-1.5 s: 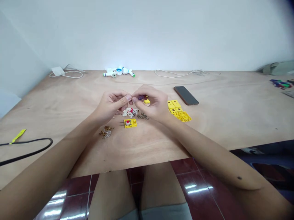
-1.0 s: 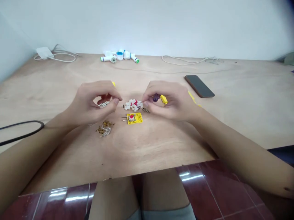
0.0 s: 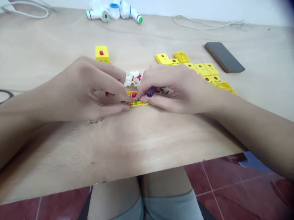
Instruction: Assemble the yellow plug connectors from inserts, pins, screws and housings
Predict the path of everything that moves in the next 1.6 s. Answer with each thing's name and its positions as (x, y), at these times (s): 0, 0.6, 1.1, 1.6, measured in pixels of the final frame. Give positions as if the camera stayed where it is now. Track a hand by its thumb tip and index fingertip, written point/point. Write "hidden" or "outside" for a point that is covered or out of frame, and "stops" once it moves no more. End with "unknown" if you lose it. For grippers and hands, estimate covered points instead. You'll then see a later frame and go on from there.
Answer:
purple-handled screwdriver: (151, 92) (154, 93) (155, 96) hidden
left hand: (135, 106)/(127, 109) (132, 104)/(128, 106) (129, 104)/(127, 109) (129, 105)/(129, 107)
right hand: (144, 97)/(139, 101) (144, 101)/(141, 106) (145, 103)/(140, 106) (150, 64)/(146, 81)

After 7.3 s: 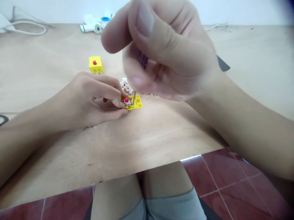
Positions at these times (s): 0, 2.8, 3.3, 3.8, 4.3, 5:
purple-handled screwdriver: (142, 63) hidden hidden (185, 123) (173, 131) (173, 131)

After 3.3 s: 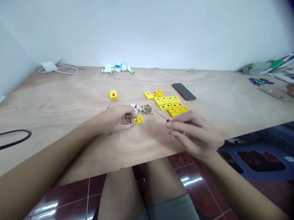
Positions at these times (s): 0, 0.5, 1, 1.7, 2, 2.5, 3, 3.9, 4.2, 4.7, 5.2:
purple-handled screwdriver: (166, 120) (164, 126) (161, 129) stops
yellow plug base with pins and red button: (136, 120) (137, 121) (137, 121) (137, 120) (137, 120) (138, 118) (138, 119) (140, 111) (141, 111) (140, 112) (139, 118)
yellow plug cover with round hole: hidden hidden hidden (158, 108) (137, 110) (136, 116) (135, 118) (140, 108) (141, 108) (140, 110) (138, 115)
left hand: (134, 124)/(132, 121) (134, 118)/(127, 116) (132, 115)/(124, 116) (130, 115)/(125, 115) (132, 118)/(131, 108) (133, 122)/(130, 118) (134, 125)/(132, 122) (137, 113)/(138, 110) (137, 113)/(139, 110) (136, 112)/(139, 112) (136, 119)/(136, 117)
right hand: (167, 130)/(164, 125) (152, 142)/(150, 134) (163, 109)/(160, 110) (156, 110)/(155, 108) (140, 116)/(135, 103) (137, 122)/(131, 109) (136, 123)/(131, 112) (141, 113)/(143, 111) (140, 115)/(145, 112) (138, 115)/(144, 113) (138, 120)/(142, 120)

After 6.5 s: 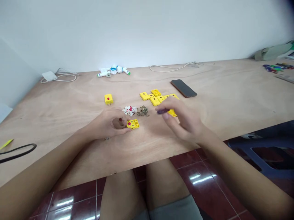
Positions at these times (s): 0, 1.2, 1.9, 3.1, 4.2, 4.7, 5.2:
purple-handled screwdriver: (162, 112) (156, 113) (132, 107) (141, 113) (138, 119) stops
small metal screw: hidden hidden (119, 103) (120, 104) (126, 122) hidden hidden
left hand: (129, 128)/(123, 128) (129, 129)/(125, 128) (125, 106)/(125, 108) (128, 107)/(127, 109) (128, 132)/(111, 126) stops
right hand: (160, 117)/(152, 116) (154, 114)/(149, 116) (123, 102)/(121, 105) (126, 107)/(122, 106) (129, 123)/(129, 124) stops

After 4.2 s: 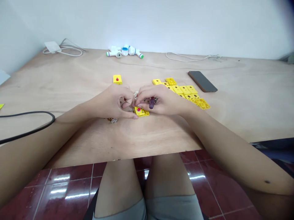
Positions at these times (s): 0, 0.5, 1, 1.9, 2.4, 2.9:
purple-handled screwdriver: (152, 103) (152, 104) (151, 103) (158, 69) (155, 79) (153, 81)
left hand: (136, 117)/(119, 108) (137, 118)/(117, 107) (137, 117)/(117, 105) (138, 116)/(142, 110) (139, 116)/(137, 113) (139, 114)/(140, 111)
right hand: (139, 107)/(138, 109) (139, 108)/(137, 111) (141, 108)/(136, 110) (154, 25)/(161, 74) (143, 54)/(155, 80) (144, 50)/(154, 87)

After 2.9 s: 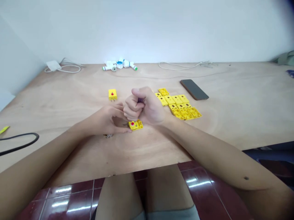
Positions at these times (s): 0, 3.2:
purple-handled screwdriver: (140, 101) (128, 93)
right hand: (129, 78)/(143, 105) (130, 86)/(116, 96)

